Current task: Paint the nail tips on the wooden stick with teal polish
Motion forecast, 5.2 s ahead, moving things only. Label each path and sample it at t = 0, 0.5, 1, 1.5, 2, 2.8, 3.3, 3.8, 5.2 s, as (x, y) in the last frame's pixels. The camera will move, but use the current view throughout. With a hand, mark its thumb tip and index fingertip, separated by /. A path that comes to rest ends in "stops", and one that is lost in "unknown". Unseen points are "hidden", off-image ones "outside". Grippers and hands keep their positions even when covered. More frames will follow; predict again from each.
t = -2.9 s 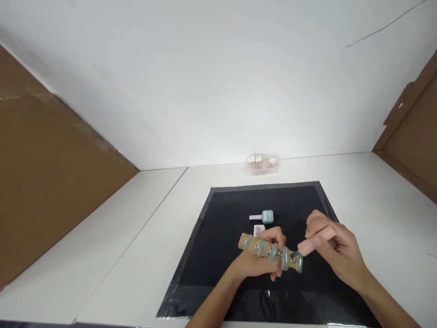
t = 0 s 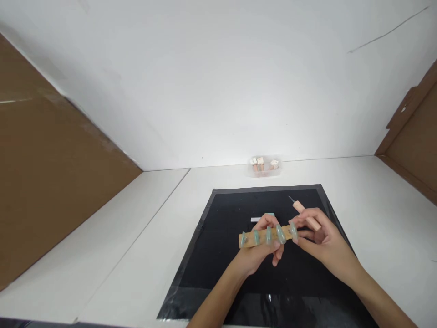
wooden stick with teal nail tips: (268, 236) (271, 235) (279, 246) (281, 248) (281, 251) (279, 251) (280, 251) (280, 251) (285, 259)
pink-handled polish brush: (305, 214) (314, 209) (321, 240) (315, 240) (312, 239) stops
left hand: (281, 241)/(275, 230) (275, 236)/(272, 236) (289, 249)/(282, 247) (292, 254)/(285, 250) (285, 259)/(284, 253) (282, 262)/(282, 252) (282, 262)/(282, 252) (282, 262)/(282, 254) (284, 275)/(284, 262)
right hand: (294, 234)/(298, 224) (304, 227)/(307, 216) (326, 242)/(313, 245) (313, 242)/(307, 244) (308, 240)/(305, 241) (306, 239)/(301, 245) (305, 238)/(300, 244) (309, 238)/(299, 247) (311, 236)/(303, 247)

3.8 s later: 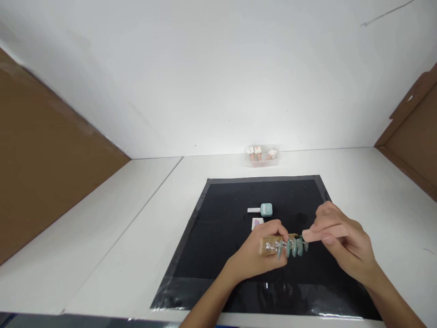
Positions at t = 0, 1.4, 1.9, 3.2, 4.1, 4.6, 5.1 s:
wooden stick with teal nail tips: (282, 246) (287, 254) (288, 251) (286, 247) (287, 250) (288, 252) (287, 253)
left hand: (283, 257)/(285, 249) (286, 271)/(286, 257) (288, 271)/(287, 253) (293, 262)/(287, 249) (289, 242)/(286, 241) (287, 243)/(287, 237) (284, 242)/(284, 241)
right hand: (320, 235)/(308, 244) (321, 232)/(311, 244) (323, 230)/(311, 242) (325, 236)/(312, 246) (321, 237)/(307, 232) (322, 232)/(309, 238) (322, 231)/(311, 240)

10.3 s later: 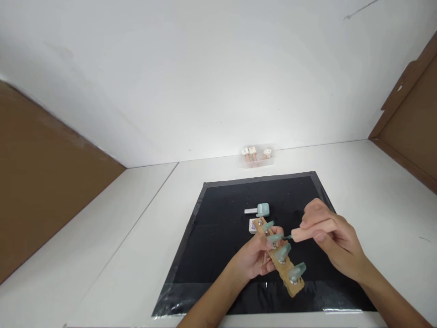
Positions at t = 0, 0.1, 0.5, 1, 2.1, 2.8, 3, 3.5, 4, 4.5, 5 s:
wooden stick with teal nail tips: (279, 254) (279, 254) (279, 254) (285, 259) (281, 260) (285, 244) (288, 246) (292, 248) stops
pink-handled polish brush: (311, 231) (308, 227) (314, 229) (306, 236) (314, 230) (322, 216) (321, 216) (318, 229) (310, 238) (309, 242) (310, 242)
left hand: (274, 244)/(276, 242) (273, 244)/(276, 242) (275, 246)/(277, 244) (285, 252)/(285, 251) (279, 254)/(280, 252) (283, 246)/(275, 237) (282, 247)/(278, 238) (285, 248)/(280, 243) (285, 249)/(282, 243) (287, 247)/(284, 242) (290, 247)/(285, 243)
right hand: (311, 229)/(299, 239) (310, 228)/(298, 239) (317, 232)/(302, 240) (310, 236)/(300, 248) (315, 227)/(307, 241) (324, 206)/(317, 227) (324, 206)/(317, 227) (321, 225)/(310, 238) (311, 241)/(296, 246) (309, 245)/(297, 251) (311, 244)/(299, 252)

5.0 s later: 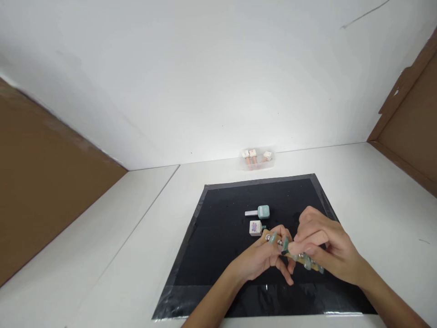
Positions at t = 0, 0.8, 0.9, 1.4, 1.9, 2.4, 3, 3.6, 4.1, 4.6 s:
wooden stick with teal nail tips: (292, 251) (292, 253) (291, 252) (291, 254) (291, 256) (292, 258) (291, 256) (289, 255) (289, 255) (292, 283)
pink-handled polish brush: (306, 243) (306, 232) (308, 231) (307, 230) (306, 231) (308, 229) (307, 238) (304, 237) (304, 234) (292, 212)
left hand: (288, 248)/(284, 245) (287, 251)/(283, 245) (287, 251)/(283, 245) (287, 252)/(283, 246) (284, 252)/(281, 246) (284, 255)/(282, 250) (284, 253)/(282, 247) (281, 253)/(280, 248) (281, 253)/(280, 248) (276, 279)/(276, 268)
right hand: (307, 245)/(295, 252) (303, 234)/(293, 242) (306, 234)/(296, 243) (303, 232)/(296, 241) (304, 232)/(295, 242) (306, 231)/(298, 241) (309, 240)/(296, 244) (308, 239)/(293, 243) (308, 234)/(294, 241) (290, 211)/(283, 217)

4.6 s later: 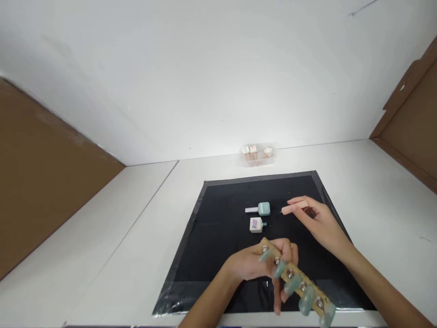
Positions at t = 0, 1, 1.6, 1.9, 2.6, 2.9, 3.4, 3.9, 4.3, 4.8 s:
wooden stick with teal nail tips: (295, 280) (292, 298) (299, 268) (291, 259) (287, 259) (287, 260) (286, 261) (292, 270) stops
pink-handled polish brush: (294, 208) (280, 218) (299, 208) (309, 216) (312, 220) (314, 221) (313, 222) (310, 220) (313, 223) (313, 219)
left hand: (278, 276)/(277, 264) outside/(284, 290) (288, 271)/(290, 260) (276, 253)/(285, 252) (268, 248)/(279, 253) (269, 249)/(277, 252) (267, 254)/(277, 254) (275, 266)/(280, 260) (275, 267)/(281, 261) (278, 269)/(283, 262)
right hand: (292, 206)/(284, 212) (280, 219)/(274, 221) (301, 199)/(294, 206) (313, 209)/(303, 209) (319, 222)/(308, 223) (317, 224)/(306, 224) (319, 225)/(307, 224) (314, 212)/(306, 219) stops

